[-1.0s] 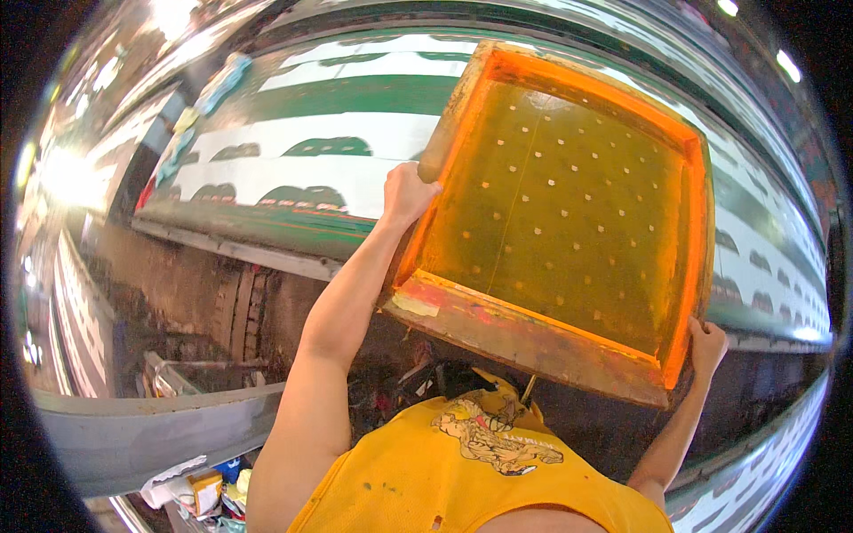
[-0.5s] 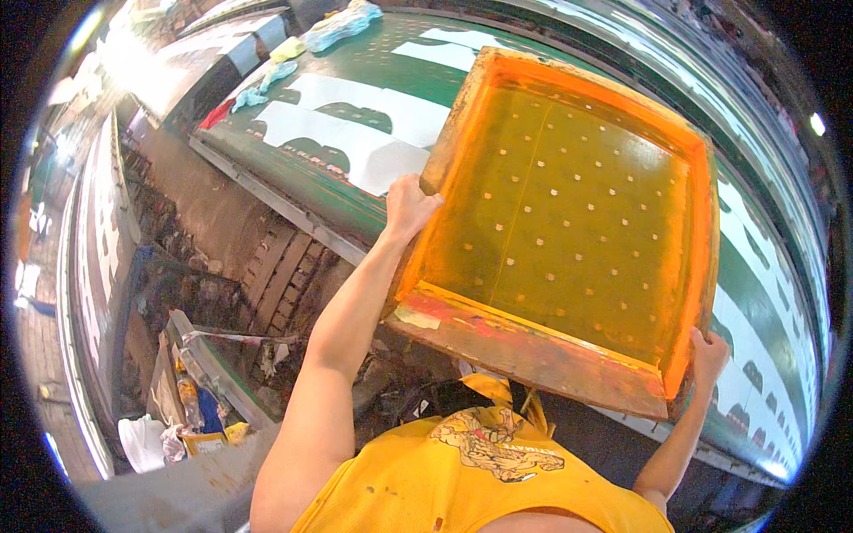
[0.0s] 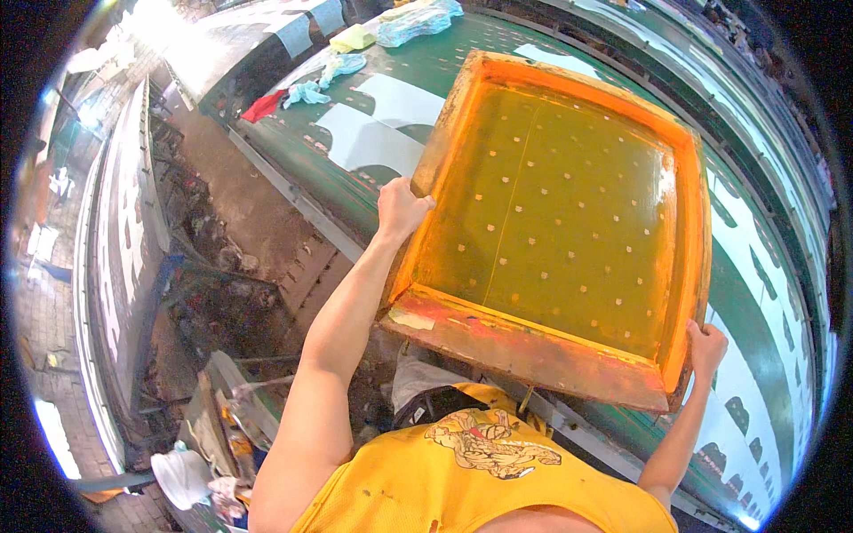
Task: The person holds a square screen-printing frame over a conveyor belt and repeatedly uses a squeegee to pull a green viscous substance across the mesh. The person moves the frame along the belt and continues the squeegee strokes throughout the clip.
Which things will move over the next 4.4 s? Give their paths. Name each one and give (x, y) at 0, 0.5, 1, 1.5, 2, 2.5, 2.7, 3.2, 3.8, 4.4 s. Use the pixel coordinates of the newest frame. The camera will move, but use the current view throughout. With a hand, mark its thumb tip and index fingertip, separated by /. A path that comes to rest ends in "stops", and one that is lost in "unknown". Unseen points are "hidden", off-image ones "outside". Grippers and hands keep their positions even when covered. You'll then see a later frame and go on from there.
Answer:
orange square screen-printing frame: (560, 220) (480, 178) (439, 134) (415, 120) (414, 132) (413, 141) (414, 142) (406, 134) (405, 132) (396, 128)
long wooden squeegee: (528, 349) (380, 252) (344, 174) (318, 154) (320, 162) (325, 169) (325, 166) (319, 156) (323, 160) (400, 89)
left hand: (430, 202)/(414, 193) (347, 145)/(342, 139) (336, 100)/(332, 96) (329, 91)/(326, 84) (331, 102)/(328, 96) (335, 110)/(331, 104) (336, 111)/(332, 105) (339, 102)/(335, 103) (332, 98)/(336, 106) (325, 100)/(324, 111)
right hand: (691, 324)/(699, 341) (606, 272)/(620, 297) (531, 198)/(548, 221) (457, 184)/(468, 205) (452, 200)/(462, 219) (448, 198)/(461, 216) (444, 199)/(458, 215) (333, 180)/(340, 173) (332, 188)/(340, 174) (412, 112)/(419, 106)

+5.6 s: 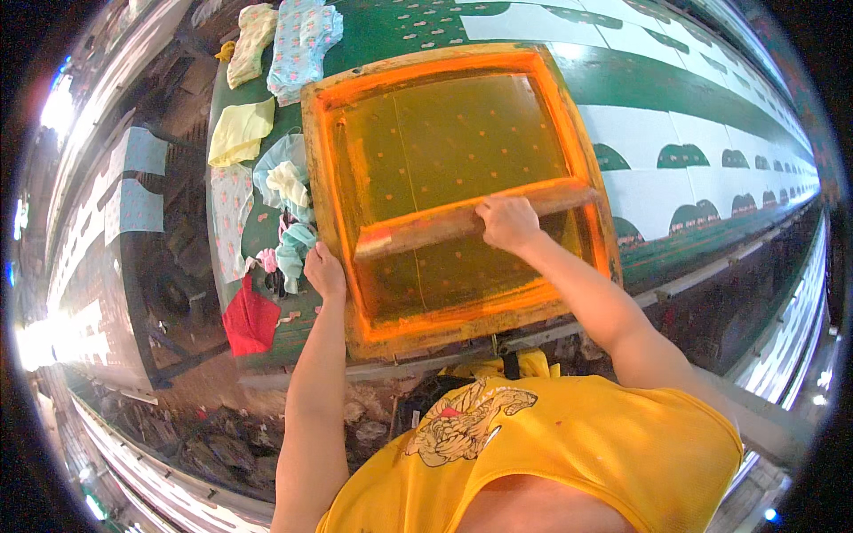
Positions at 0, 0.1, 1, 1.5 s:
long wooden squeegee: (476, 220) (483, 257) (484, 320) (468, 330)
left hand: (318, 243)/(324, 253) (317, 241)/(324, 252) (337, 278)/(328, 276) (301, 342)/(289, 331)
right hand: (487, 226)/(487, 219) (495, 262)/(494, 253) (490, 337)/(496, 290) (370, 329)/(356, 287)

